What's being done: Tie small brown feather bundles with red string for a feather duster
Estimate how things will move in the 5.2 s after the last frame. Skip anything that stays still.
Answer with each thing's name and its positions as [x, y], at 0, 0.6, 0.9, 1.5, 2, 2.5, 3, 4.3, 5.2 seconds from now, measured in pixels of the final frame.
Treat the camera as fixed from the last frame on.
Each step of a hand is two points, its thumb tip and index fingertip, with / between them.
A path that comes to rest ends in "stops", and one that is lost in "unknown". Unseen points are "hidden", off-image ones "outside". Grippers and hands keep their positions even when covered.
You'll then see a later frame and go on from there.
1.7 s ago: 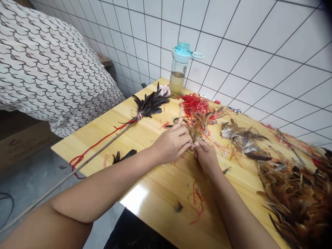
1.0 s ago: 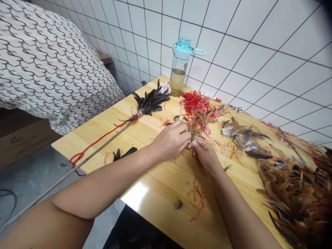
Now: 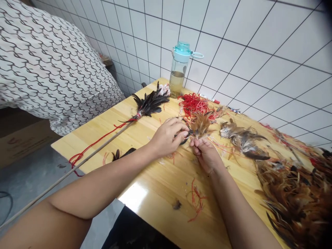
small brown feather bundle: [200, 127] [202, 125] [200, 125] [189, 134] [178, 142] [198, 127] [182, 149] [197, 130] [196, 132]
left hand: [186, 132]/[188, 132] [189, 145]/[187, 142] [186, 141]/[185, 144] [191, 145]/[187, 147] [183, 137]/[184, 140] [192, 145]/[190, 149] [188, 144]/[186, 148] [191, 144]/[190, 147] [193, 141]/[189, 143]
right hand: [195, 139]/[196, 145] [201, 138]/[198, 144] [202, 140]/[196, 143] [194, 146]/[192, 149] [193, 147]/[190, 154] unknown

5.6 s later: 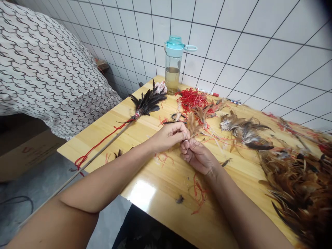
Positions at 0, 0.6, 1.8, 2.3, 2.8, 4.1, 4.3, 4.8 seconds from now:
small brown feather bundle: [192, 127] [195, 125] [193, 129] [192, 130] [193, 129] [190, 130] [186, 129] [188, 128]
left hand: [190, 135]/[186, 138] [189, 136]/[187, 140] [185, 143]/[189, 142] [183, 144]/[187, 143] [188, 141]/[189, 141] [185, 150]/[190, 148] [185, 147]/[189, 147] [190, 139]/[188, 139]
right hand: [187, 142]/[188, 147] [187, 143]/[186, 149] [186, 146]/[181, 148] [186, 145]/[181, 151] [186, 145]/[186, 147] [193, 147]/[185, 151] [191, 146]/[182, 144] [189, 143]/[183, 146]

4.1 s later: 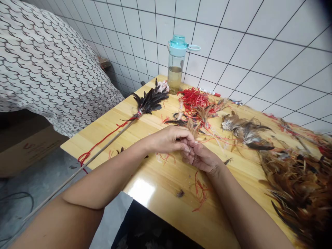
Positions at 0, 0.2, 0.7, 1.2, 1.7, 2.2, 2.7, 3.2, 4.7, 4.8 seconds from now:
left hand: [188, 148]/[193, 147] [188, 146]/[192, 145] [193, 138]/[191, 138] [190, 138]/[191, 134] [194, 136]/[192, 135] [193, 134]/[191, 134] [190, 139]/[190, 139] [192, 137]/[191, 135] [189, 134]/[189, 135] [189, 134]/[190, 135]
right hand: [196, 146]/[188, 149] [194, 144]/[184, 143] [191, 142]/[185, 144] [190, 135]/[184, 143] [193, 131]/[185, 145] [196, 130]/[184, 143] [187, 141]/[187, 145] [187, 139]/[185, 144] [190, 135]/[191, 141] [190, 134]/[190, 144]

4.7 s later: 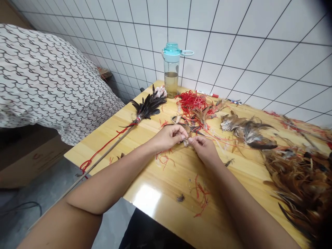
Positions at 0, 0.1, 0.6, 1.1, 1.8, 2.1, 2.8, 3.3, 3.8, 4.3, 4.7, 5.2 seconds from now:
left hand: [186, 137]/[187, 138] [186, 137]/[187, 137] [189, 141]/[189, 140] [189, 140]/[190, 138] [186, 140]/[189, 141] [185, 141]/[190, 144] [185, 143]/[186, 144] [187, 142]/[185, 138] [188, 139]/[187, 136] stops
right hand: [187, 138]/[189, 144] [187, 137]/[189, 147] [185, 144]/[188, 148] [184, 144]/[187, 147] [184, 146]/[183, 150] [184, 146]/[181, 148] [182, 148]/[183, 151] [186, 143]/[187, 144] [190, 140]/[187, 141] [193, 140]/[190, 142] [192, 140]/[191, 143] [190, 140]/[189, 142]

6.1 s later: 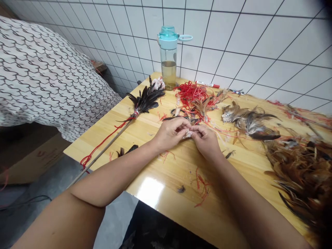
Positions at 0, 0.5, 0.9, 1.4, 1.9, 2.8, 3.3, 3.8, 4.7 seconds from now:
small brown feather bundle: [188, 133] [187, 135] [190, 137] [192, 140] [193, 143] [186, 157] [183, 155] [184, 140] [186, 119]
left hand: [187, 131]/[190, 130] [187, 132]/[187, 133] [182, 131]/[183, 132] [193, 134]/[187, 134] [189, 127]/[183, 130] unknown
right hand: [190, 132]/[188, 132] [194, 133]/[187, 135] [198, 134]/[190, 138] [195, 131]/[192, 137] [195, 134]/[191, 140] [185, 140]/[186, 148] [184, 139]/[187, 148] unknown

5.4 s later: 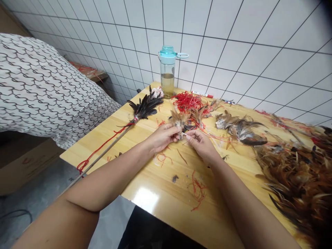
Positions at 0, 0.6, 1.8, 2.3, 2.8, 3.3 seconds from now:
small brown feather bundle: [180, 122] [197, 128] [198, 123] [200, 121] [199, 122] [205, 122]
left hand: [184, 129]/[180, 132] [187, 141]/[184, 138] [187, 136]/[184, 140] [187, 139]/[186, 140] [186, 138]/[185, 139] [184, 137]/[182, 137]
right hand: [185, 137]/[186, 136] [190, 133]/[194, 141] [198, 127]/[201, 135] [197, 127]/[199, 137] [193, 129]/[194, 140] [206, 122]/[206, 135]

